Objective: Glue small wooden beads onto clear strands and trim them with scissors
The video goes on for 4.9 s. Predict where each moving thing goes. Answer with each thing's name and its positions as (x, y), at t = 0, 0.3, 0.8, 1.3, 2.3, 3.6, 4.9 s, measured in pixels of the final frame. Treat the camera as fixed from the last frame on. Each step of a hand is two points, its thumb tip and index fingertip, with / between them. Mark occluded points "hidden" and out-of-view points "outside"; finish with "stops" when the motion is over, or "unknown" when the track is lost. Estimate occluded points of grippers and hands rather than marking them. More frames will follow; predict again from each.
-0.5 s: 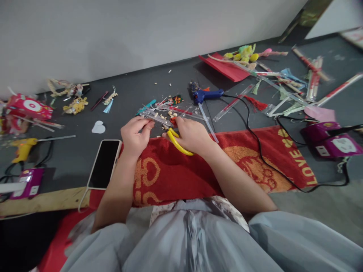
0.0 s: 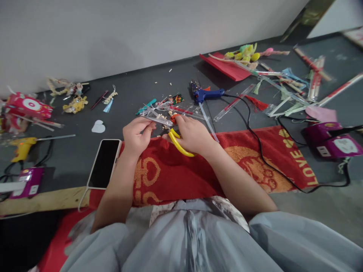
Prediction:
left hand: (153, 123)/(156, 127) (152, 122)/(155, 125) (152, 122)/(155, 127) (153, 124)/(154, 133) (153, 121)/(156, 124) (154, 123)/(155, 134) (152, 125)/(153, 131)
right hand: (162, 135)/(175, 125) (164, 132)/(176, 128) (162, 133)/(177, 130) (160, 139)/(175, 125) (161, 133)/(175, 128) (162, 138)/(176, 128) (161, 137)/(176, 141)

